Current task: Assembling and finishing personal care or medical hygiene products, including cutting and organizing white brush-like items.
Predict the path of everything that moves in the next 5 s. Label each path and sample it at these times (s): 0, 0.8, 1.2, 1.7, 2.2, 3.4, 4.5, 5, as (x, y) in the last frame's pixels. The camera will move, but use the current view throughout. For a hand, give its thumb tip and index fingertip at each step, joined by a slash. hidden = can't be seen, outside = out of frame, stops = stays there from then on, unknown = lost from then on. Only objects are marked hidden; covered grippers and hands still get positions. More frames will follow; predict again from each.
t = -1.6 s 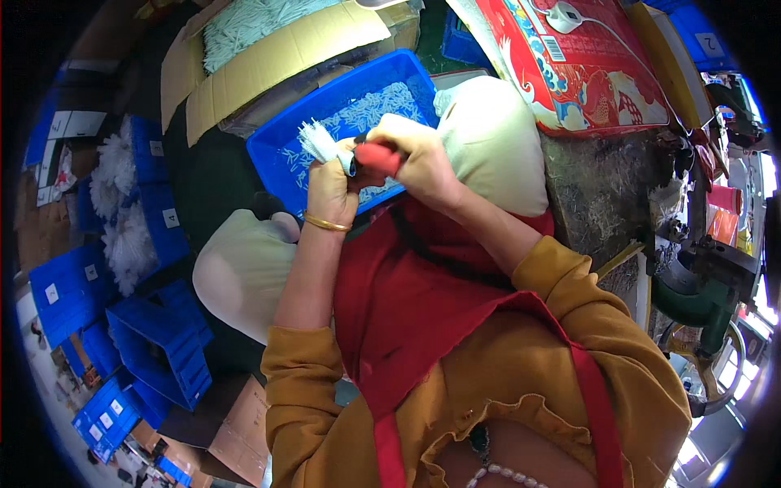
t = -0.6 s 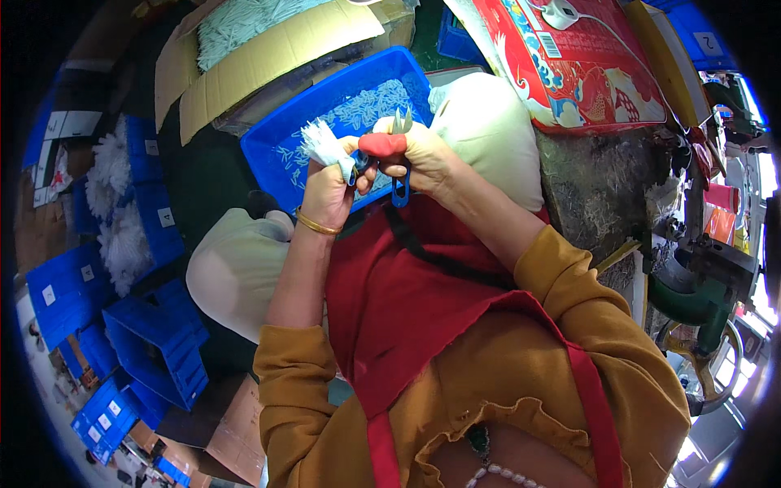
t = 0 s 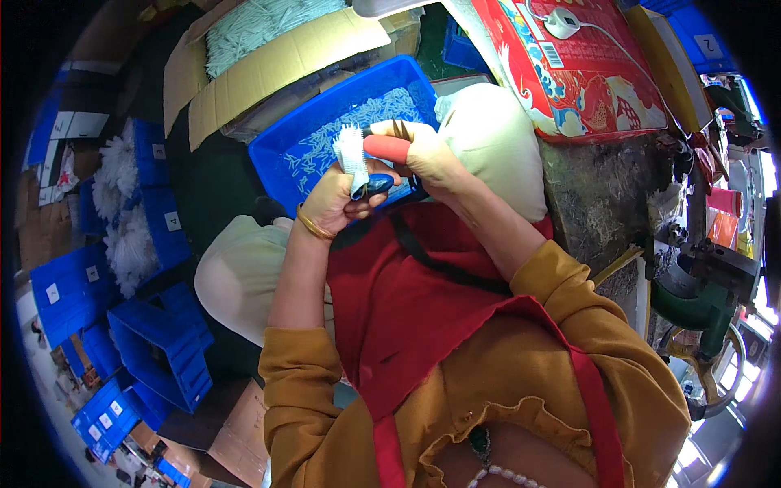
bundle of white plastic brush picks: (351, 151) (316, 149) (306, 148) (319, 156) (327, 163) (353, 157) (340, 150) (315, 150)
blue-handled thread snips: (408, 154) (390, 172) (405, 157) (413, 157) (405, 164) (403, 158) (419, 144) (416, 152)
left hand: (377, 175)/(392, 177) (355, 160)/(366, 154) (345, 151)/(361, 152) (345, 155)/(360, 153) (355, 158)/(365, 157) (379, 179)/(392, 182) (374, 164)/(384, 157) (345, 154)/(362, 156)
right hand: (370, 147)/(370, 150) (370, 169)/(370, 161) (374, 161)/(366, 144) (381, 141)/(374, 140) (377, 164)/(371, 158) (370, 155)/(369, 157) (386, 140)/(388, 133) (386, 143)/(386, 138)

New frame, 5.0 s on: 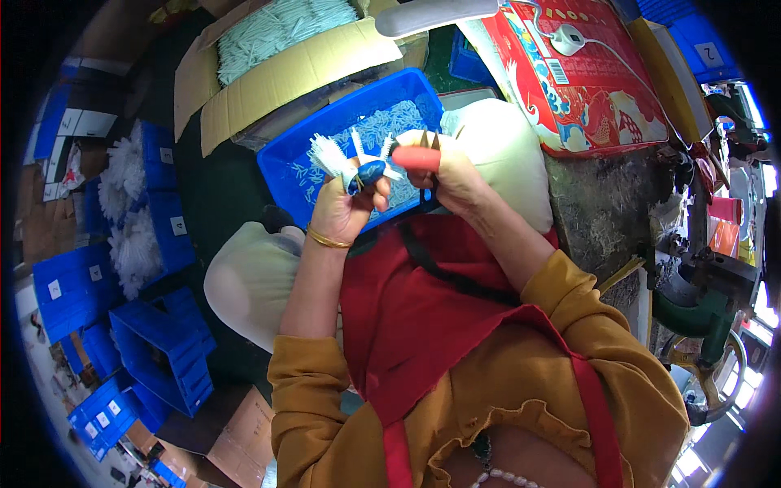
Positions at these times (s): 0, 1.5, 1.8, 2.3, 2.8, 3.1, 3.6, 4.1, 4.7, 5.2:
bundle of white plastic brush picks: (331, 159) (346, 164) (344, 160) (336, 157) (341, 168) (346, 166) (359, 158) (340, 162) (333, 163) (343, 162)
blue-handled thread snips: (430, 165) (420, 146) (429, 151) (427, 161) (418, 169) (419, 169) (412, 150) (415, 165) (419, 173) (419, 170)
left hand: (360, 164)/(377, 166) (374, 168)/(384, 160) (375, 170)/(388, 165) (366, 162)/(384, 163) (372, 168)/(381, 164) (380, 165)/(392, 159) (383, 173)/(393, 166) (373, 171)/(382, 168) (364, 160)/(373, 153) (378, 167)/(389, 159)
right hand: (401, 155)/(401, 149) (390, 145)/(397, 140) (391, 147)/(393, 142) (398, 148)/(398, 147) (386, 170)/(393, 162) (388, 153)/(404, 154) (380, 148)/(384, 152) (386, 163)/(392, 157) (387, 170)/(382, 151) (390, 158)/(390, 162)

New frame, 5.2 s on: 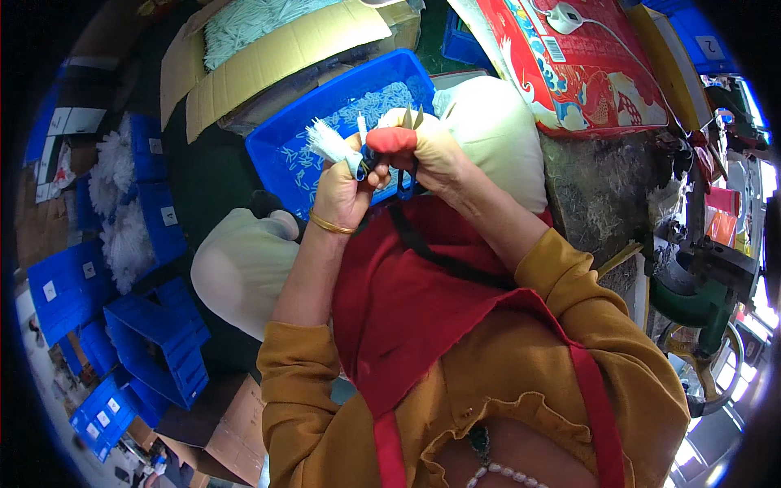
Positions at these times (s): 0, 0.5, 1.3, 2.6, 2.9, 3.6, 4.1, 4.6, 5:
bundle of white plastic brush picks: (330, 143) (342, 137) (337, 143) (330, 143) (345, 136) (331, 139) (328, 137) (313, 139) (329, 143)
blue-handled thread snips: (408, 149) (408, 128) (417, 135) (411, 160) (413, 124) (413, 129) (411, 140) (410, 148) (411, 156)
left hand: (365, 147)/(377, 138) (368, 148)/(379, 139) (367, 148)/(382, 142) (368, 155)/(377, 142) (370, 155)/(384, 147) (362, 144)/(377, 144) (368, 151)/(375, 143) (351, 139)/(362, 137) (364, 148)/(374, 143)
right hand: (378, 136)/(378, 141) (372, 132)/(378, 130) (380, 133)/(382, 134) (381, 142)/(385, 143) (377, 126)/(380, 121) (377, 127)/(381, 134) (377, 143)/(382, 138) (376, 147)/(375, 133) (379, 141)/(382, 143)

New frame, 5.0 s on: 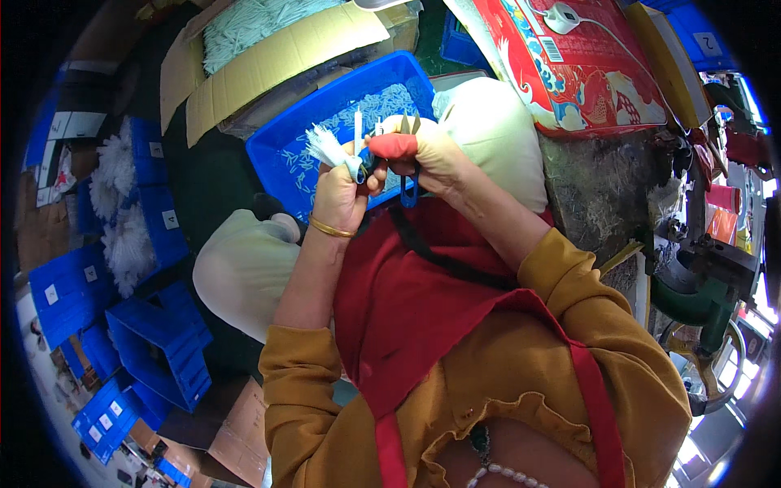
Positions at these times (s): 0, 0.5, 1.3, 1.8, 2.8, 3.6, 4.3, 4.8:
bundle of white plastic brush picks: (327, 146) (346, 145) (338, 139) (310, 135) (336, 138) (347, 143) (324, 140) (312, 141)
blue-handled thread snips: (409, 159) (407, 127) (413, 119) (414, 135) (413, 120) (400, 135) (413, 142) (393, 161)
left hand: (363, 151)/(373, 146) (368, 159)/(380, 151) (367, 150)/(375, 138) (348, 138)/(365, 136) (366, 147)/(380, 145) (377, 163)/(378, 161) (355, 142)/(371, 142) (350, 148)/(362, 138)
right hand: (377, 144)/(380, 146) (376, 124)/(380, 125) (379, 121)/(382, 118) (381, 115)/(383, 121) (374, 120)/(383, 115) (366, 139)/(366, 141) (376, 120)/(379, 126) (369, 156)/(371, 149)

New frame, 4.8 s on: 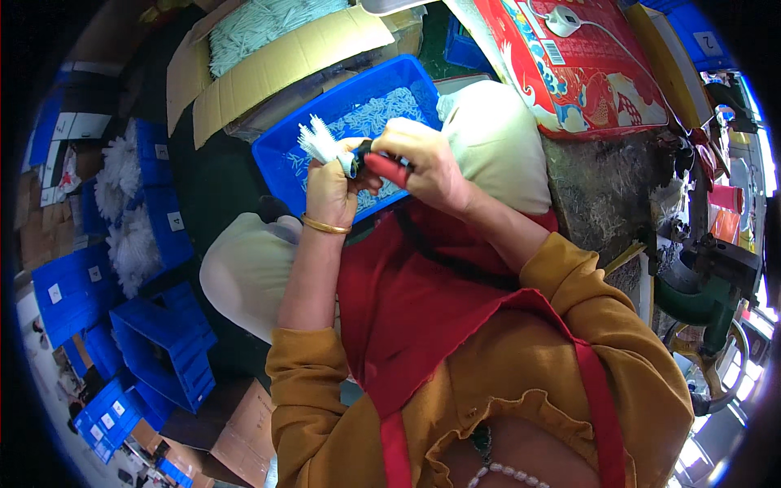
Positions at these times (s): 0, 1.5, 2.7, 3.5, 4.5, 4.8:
bundle of white plastic brush picks: (321, 143) (355, 147) (329, 149) (359, 150) (317, 144) (329, 152)
blue-handled thread snips: (402, 163) (409, 132) (417, 152) (408, 132) (425, 146) (416, 152)
left hand: (359, 150)/(371, 141) (378, 159)/(396, 156) (363, 146)/(371, 141) (383, 164)/(399, 159) (358, 144)/(373, 145) (365, 149)/(379, 140)
right hand: (378, 158)/(380, 151) (377, 130)/(377, 134) (384, 151)/(380, 142) (377, 129)/(382, 131) (393, 129)/(391, 128) (382, 150)/(382, 143)

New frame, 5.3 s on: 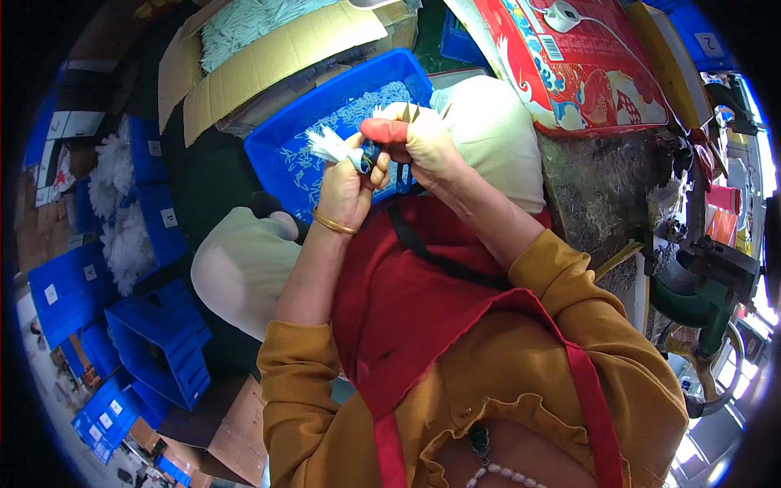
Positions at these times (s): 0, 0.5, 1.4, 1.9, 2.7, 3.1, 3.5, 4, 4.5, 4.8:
bundle of white plastic brush picks: (330, 145) (316, 146) (299, 147) (328, 154) (334, 142) (321, 145) (320, 145) (307, 144) (319, 150) (322, 149)
blue-handled thread snips: (406, 145) (404, 120) (410, 151) (407, 148) (403, 127) (418, 135) (412, 123) (413, 149) (412, 153) (410, 162)
left hand: (367, 143)/(379, 129) (356, 141)/(372, 138) (342, 144)/(358, 141) (368, 153)/(381, 140) (371, 156)/(378, 155) (365, 143)/(378, 143) (363, 150)/(377, 141) (347, 145)/(364, 143) (357, 153)/(372, 138) (367, 157)/(379, 148)
right hand: (370, 125)/(374, 128) (370, 123)/(371, 127) (374, 139)/(369, 129) (369, 138)/(380, 138) (366, 131)/(365, 135) (379, 115)/(381, 119) (377, 123)/(377, 118) (378, 140)/(374, 131) (377, 148)/(374, 142) (380, 144)/(384, 142)

